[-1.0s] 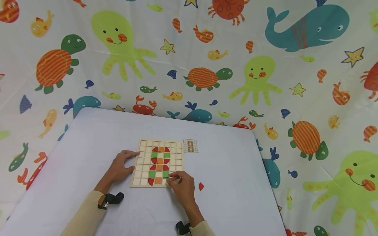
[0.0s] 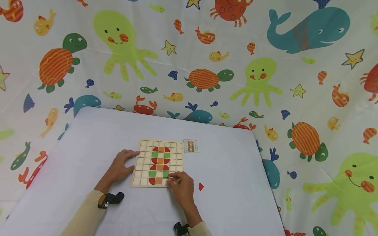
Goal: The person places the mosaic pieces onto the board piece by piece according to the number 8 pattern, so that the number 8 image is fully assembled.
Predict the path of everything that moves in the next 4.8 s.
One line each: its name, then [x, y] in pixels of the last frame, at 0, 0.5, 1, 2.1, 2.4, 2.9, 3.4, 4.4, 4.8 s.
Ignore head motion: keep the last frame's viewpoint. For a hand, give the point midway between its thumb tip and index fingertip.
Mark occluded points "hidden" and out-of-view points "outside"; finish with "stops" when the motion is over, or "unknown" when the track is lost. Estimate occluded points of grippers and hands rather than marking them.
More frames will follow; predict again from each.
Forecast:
red quarter-circle mosaic piece: [201, 186] [201, 186] [197, 185] [170, 178] [170, 175] [169, 177] [169, 180] [164, 181] [166, 181]
right hand: [164, 179] [198, 185] [194, 185] [166, 179] [167, 176] [165, 177] [162, 181] stops

